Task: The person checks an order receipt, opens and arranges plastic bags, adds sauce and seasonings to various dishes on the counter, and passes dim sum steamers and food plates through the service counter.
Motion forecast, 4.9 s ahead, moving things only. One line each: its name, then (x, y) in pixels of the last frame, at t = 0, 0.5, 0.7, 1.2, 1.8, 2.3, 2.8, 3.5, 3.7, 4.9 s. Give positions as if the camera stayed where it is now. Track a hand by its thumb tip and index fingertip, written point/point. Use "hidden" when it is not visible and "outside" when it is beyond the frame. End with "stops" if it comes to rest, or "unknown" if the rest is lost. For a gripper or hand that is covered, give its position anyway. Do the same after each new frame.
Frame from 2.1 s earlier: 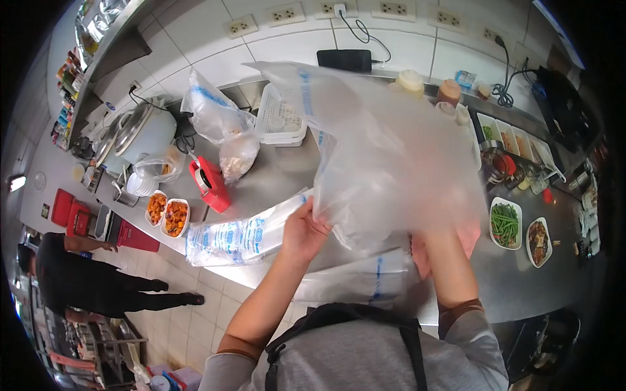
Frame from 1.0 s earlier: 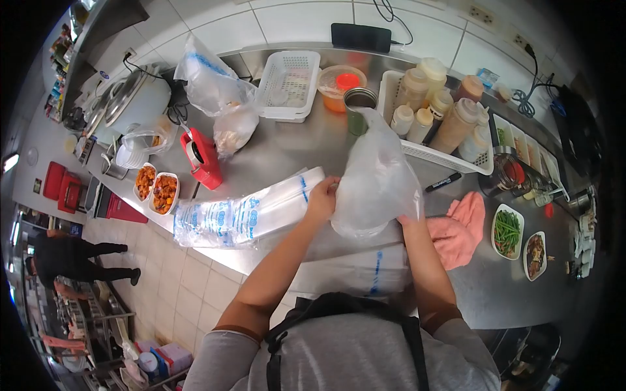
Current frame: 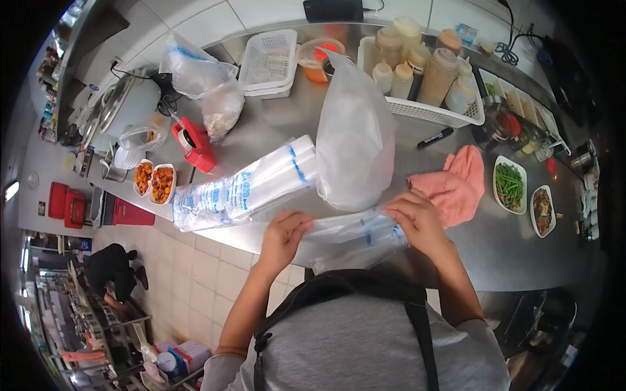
clear plastic bag: (350, 231) (369, 197) (373, 194) (369, 213) (381, 232) (373, 190) (356, 141) (349, 141) (348, 129) (355, 121)
left hand: (312, 225)/(312, 222) (328, 215)/(323, 202) (334, 217)/(325, 203) (333, 237)/(319, 214) (331, 212)/(325, 208) (247, 141)/(263, 134) (322, 175)/(333, 170) (336, 191)/(336, 177) (330, 177)/(328, 164) (359, 244)/(341, 188)
right hand: (391, 215)/(391, 211) (415, 185)/(413, 189) (406, 205)/(411, 188) (408, 226)/(421, 200) (431, 260)/(419, 244) (517, 186)/(453, 110) (392, 114)/(370, 120) (373, 196)/(372, 168) (368, 182)/(372, 160) (408, 179)/(406, 178)

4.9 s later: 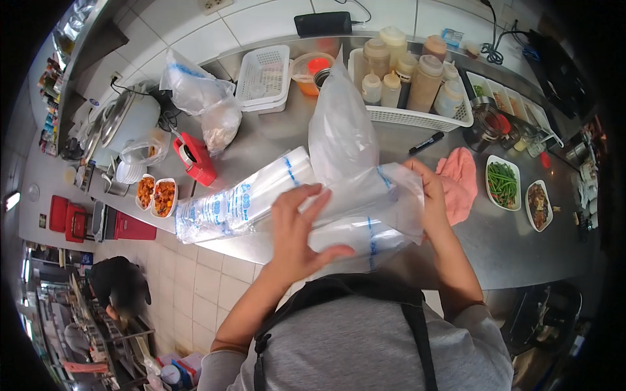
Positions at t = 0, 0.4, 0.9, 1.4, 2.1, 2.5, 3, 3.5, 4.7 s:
clear plastic bag: (377, 200) (374, 210) (393, 198) (371, 233) (375, 260) (402, 249) (350, 221) (352, 129) (324, 110)
left hand: (352, 244)/(331, 192) (358, 230)/(362, 202) (379, 236)/(382, 217) (348, 214)/(344, 209) (325, 211)/(319, 205) (365, 247)/(359, 215) (235, 160)/(247, 159) (313, 161)/(325, 156) (335, 181)/(314, 157)
right hand: (396, 182)/(395, 182) (392, 181)/(382, 178) (415, 170)/(404, 168) (363, 258)/(368, 186) (394, 245)/(388, 243) (398, 222)/(392, 223) (459, 251)/(418, 231) (383, 113)/(369, 106) (347, 139)/(343, 128)

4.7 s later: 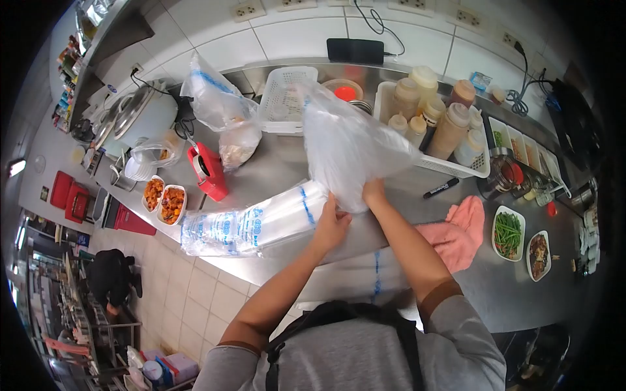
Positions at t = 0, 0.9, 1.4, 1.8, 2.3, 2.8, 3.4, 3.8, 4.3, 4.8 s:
clear plastic bag: (347, 147) (307, 125) stops
loose stack of flat plastic bags: (352, 278) (301, 220) (267, 217) stops
large pink cloth: (448, 244) (430, 254) (374, 269) (365, 240) (367, 226) (370, 231) (370, 231) (370, 231) (383, 297) (346, 297)
folded pink cloth: (468, 215) (468, 215) (468, 215) (468, 215) (468, 215) (468, 215) (443, 215) (411, 191) stops
white dish of sweet and sour pork: (172, 204) (172, 204) (172, 204) (172, 204) (168, 206) (156, 212) (351, 305) (448, 301) stops
left hand: (348, 218)/(330, 191) (274, 221)/(270, 205) (357, 279)/(357, 271) (204, 231)/(206, 228) (160, 216)/(167, 215) (148, 219)/(154, 219) (309, 281)/(316, 278) (378, 301)/(379, 293) (388, 306)/(384, 304) (327, 278)/(341, 281)
right hand: (365, 176)/(362, 164) (426, 258)/(429, 237) (364, 279)/(372, 278) (361, 239)/(370, 244) (352, 244)/(361, 226) (371, 323)/(382, 310) (444, 223)/(450, 216) (471, 306)/(473, 295) (403, 338)/(406, 331) (383, 312)/(385, 309)

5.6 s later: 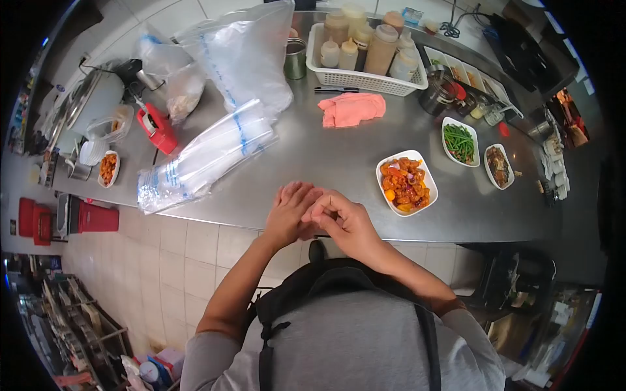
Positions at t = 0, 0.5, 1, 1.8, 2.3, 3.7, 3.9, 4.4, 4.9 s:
large pink cloth: (311, 213) (318, 211) (304, 218) (346, 166) (379, 148) (323, 159) (331, 157) (323, 150) (283, 167)
white dish of sweet and sour pork: (406, 183) (406, 183) (406, 183) (405, 183) (414, 180) (375, 191) (376, 191) (377, 188) (376, 175)
left hand: (313, 217)/(318, 192) (306, 191)/(315, 192) (288, 195)/(287, 176) (385, 159)/(381, 159) (409, 147)/(411, 139) (342, 170)/(341, 163) (356, 157)/(355, 157) (355, 172)/(349, 158) (315, 164)/(307, 160)
right hand: (317, 217)/(316, 215) (343, 220)/(350, 201) (315, 232)/(311, 216) (439, 194)/(438, 187) (437, 190)/(434, 183) (403, 171)/(399, 165) (404, 170)/(399, 164) (408, 175)/(404, 166) (408, 200)/(410, 191)

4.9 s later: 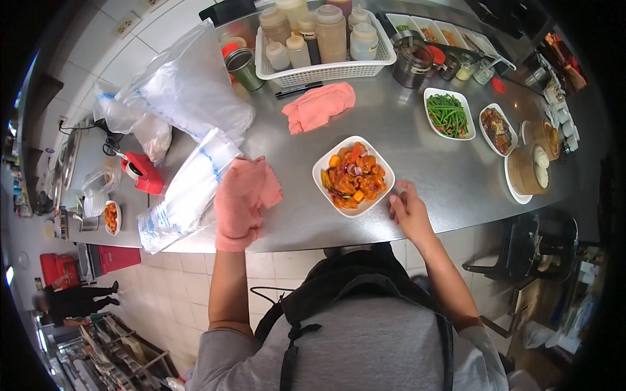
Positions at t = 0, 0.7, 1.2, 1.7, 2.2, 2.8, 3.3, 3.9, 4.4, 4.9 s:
large pink cloth: (245, 198) (294, 175) (301, 179) (322, 209) (293, 188) stops
white dish of sweet and sour pork: (353, 176) (355, 178) (345, 205) (373, 186) (420, 164) (421, 145) stops
small metal spoon: hidden hidden hidden hidden hidden hidden hidden (454, 36) (453, 30) (446, 78)
left hand: (271, 192)/(263, 189) (318, 158)/(317, 160) (337, 172)/(351, 166) (383, 230)/(374, 185) (259, 216)/(251, 208) (471, 53)/(467, 51) (474, 40)/(470, 38) (449, 26)/(450, 32) (435, 19)/(440, 23) (411, 72)/(418, 81)
right hand: (393, 197)/(395, 186) (390, 192)/(390, 174) (380, 220)/(377, 194) (402, 209)/(408, 185) (441, 188)/(445, 167) (502, 199)/(503, 192) (487, 206)/(484, 210) (487, 200)/(483, 209) (484, 204)/(481, 214) (499, 195)/(501, 191)

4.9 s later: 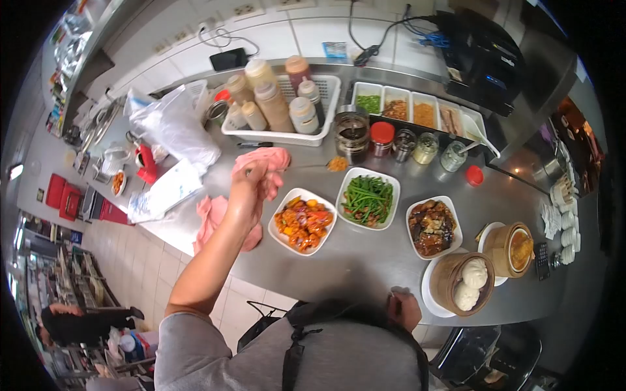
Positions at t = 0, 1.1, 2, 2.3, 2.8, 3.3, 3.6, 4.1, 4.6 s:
small metal spoon: (318, 165) (260, 230) (436, 122) hidden hidden hidden hidden hidden hidden
small sauce squeeze bottle: (238, 116) (238, 116) (238, 116) (238, 116) (238, 116) (242, 117) (244, 118) (427, 133) (538, 229)
left hand: (262, 161)/(274, 167) (231, 229)/(243, 235) (442, 113)/(439, 119) (443, 119)/(438, 123) (297, 127)/(295, 129) (252, 111)/(242, 100) (262, 122)/(245, 105) (440, 168)/(434, 119) (538, 239)/(547, 232)
right hand: (394, 297)/(397, 294) (392, 298)/(395, 298) (482, 322)/(478, 329) (508, 286)/(511, 279) (504, 284)/(511, 277) (490, 311)/(500, 303) (489, 314)/(499, 305) (510, 286)/(528, 278) (511, 279)/(526, 270)

